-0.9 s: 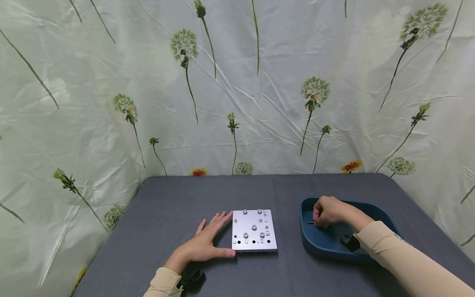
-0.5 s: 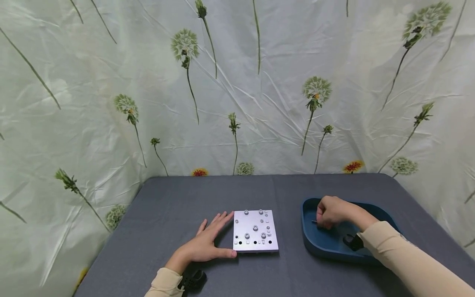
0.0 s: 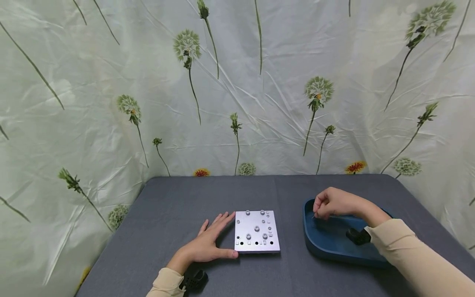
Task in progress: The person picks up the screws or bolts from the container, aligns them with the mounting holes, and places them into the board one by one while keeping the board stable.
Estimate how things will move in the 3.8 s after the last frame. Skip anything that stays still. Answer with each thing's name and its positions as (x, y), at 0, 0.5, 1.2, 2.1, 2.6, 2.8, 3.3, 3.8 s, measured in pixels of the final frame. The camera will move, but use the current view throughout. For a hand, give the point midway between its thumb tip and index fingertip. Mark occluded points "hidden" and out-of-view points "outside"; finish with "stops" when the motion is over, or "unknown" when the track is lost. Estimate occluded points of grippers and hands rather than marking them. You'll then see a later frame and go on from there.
small dark metal screw: (314, 216) (299, 210) (273, 218) (272, 240) stops
right hand: (316, 216) (298, 209) (272, 218) (272, 238) stops

